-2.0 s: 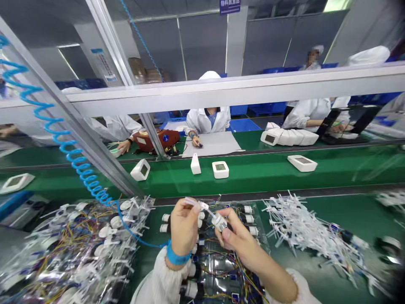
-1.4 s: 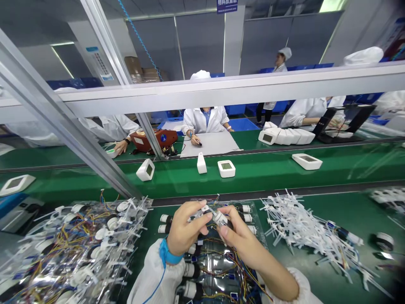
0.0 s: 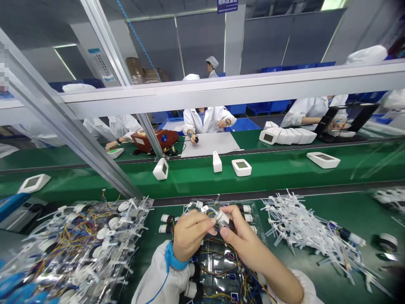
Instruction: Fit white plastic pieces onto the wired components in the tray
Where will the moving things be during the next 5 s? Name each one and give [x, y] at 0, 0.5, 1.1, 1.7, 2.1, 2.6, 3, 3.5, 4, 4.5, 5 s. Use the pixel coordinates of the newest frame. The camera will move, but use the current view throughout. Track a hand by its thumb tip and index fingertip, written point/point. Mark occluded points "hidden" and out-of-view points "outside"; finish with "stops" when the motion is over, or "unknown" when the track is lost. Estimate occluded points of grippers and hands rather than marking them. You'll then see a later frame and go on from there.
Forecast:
white and black wired pump motor: [223, 220] [225, 218] [223, 220] [223, 220] [224, 221] [225, 222] [225, 219] [223, 221] [216, 237] [199, 296] outside
white plastic tube connector: [211, 216] [214, 211] [214, 215] [213, 214] [214, 215] [217, 217] [217, 216] [214, 216] [207, 233] outside outside
left hand: [211, 225]/[218, 225] [212, 221]/[217, 224] [212, 221]/[217, 226] [212, 221]/[217, 225] [213, 222]/[218, 224] [216, 223]/[219, 227] [218, 223]/[221, 227] [214, 223]/[218, 226] [208, 241]/[213, 244] outside/[182, 299] outside/[181, 302]
right hand: [221, 225]/[219, 214] [223, 225]/[221, 213] [219, 231]/[220, 214] [219, 230]/[219, 215] [219, 231]/[219, 216] [221, 234]/[221, 220] [221, 230]/[222, 217] [220, 232]/[220, 219] [211, 246]/[212, 231] outside/[197, 288] outside

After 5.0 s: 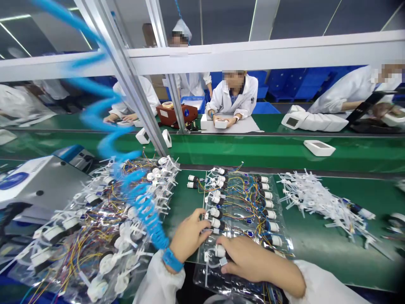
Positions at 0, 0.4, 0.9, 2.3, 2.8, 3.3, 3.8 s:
white and black wired pump motor: [221, 251] [215, 236] [217, 234] [215, 238] hidden hidden hidden
white plastic tube connector: [212, 260] [207, 239] [210, 235] [206, 236] hidden hidden hidden
left hand: [207, 232]/[209, 229] [206, 226]/[210, 219] [208, 242]/[212, 233] [218, 195]/[216, 187] [210, 174]/[210, 171] [212, 172]/[212, 169] [204, 164]/[206, 167]
right hand: [224, 273]/[220, 249] [219, 246]/[212, 232] [222, 248]/[214, 230] unknown

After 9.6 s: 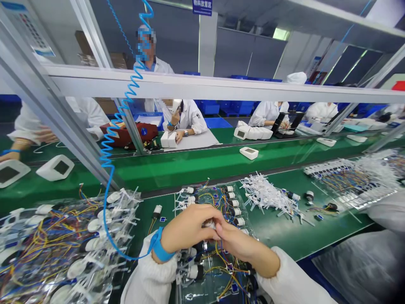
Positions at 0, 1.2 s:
left hand: [218, 236]/[223, 226] [197, 210]/[200, 203]
right hand: [216, 224]/[203, 220] [280, 181]/[276, 182]

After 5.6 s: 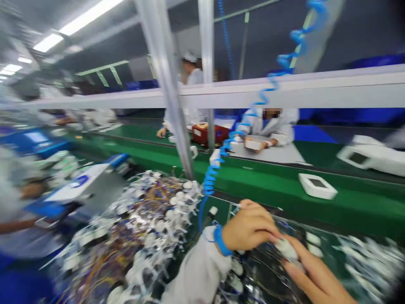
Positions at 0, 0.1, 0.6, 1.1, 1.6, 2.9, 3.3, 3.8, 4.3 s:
white and black wired pump motor: [287, 250] [285, 250] [289, 251] [289, 254] [287, 246] [279, 246] [281, 242] [288, 244] [290, 243]
white plastic tube connector: hidden hidden [281, 239] [281, 243] [262, 217] [268, 218] [262, 214] [272, 223] [276, 225]
left hand: [286, 243]/[281, 241] [287, 239]/[282, 240] [291, 243]/[286, 246] [289, 243]/[284, 247] [291, 265]/[299, 264] [264, 208]/[255, 205] [268, 225]/[271, 228] [283, 239]/[285, 241] [284, 240]/[286, 241]
right hand: [283, 262]/[275, 240] [285, 263]/[275, 240] [283, 261]/[275, 247] [283, 263]/[275, 250] [281, 256]/[275, 252] [284, 252]/[273, 232] [286, 249]/[272, 229] [290, 249]/[275, 231] [292, 248]/[276, 231]

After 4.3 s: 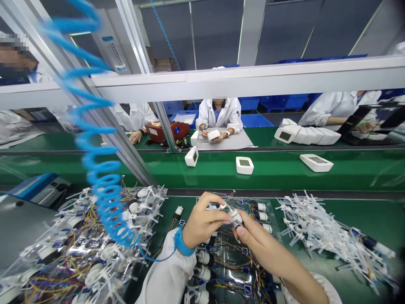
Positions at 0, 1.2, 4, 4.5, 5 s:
white plastic tube connector: [223, 208] [222, 212] hidden hidden [208, 263]
left hand: [229, 219]/[231, 220] [234, 226]/[234, 228] unknown
right hand: [236, 224]/[227, 212] [235, 230]/[224, 222] unknown

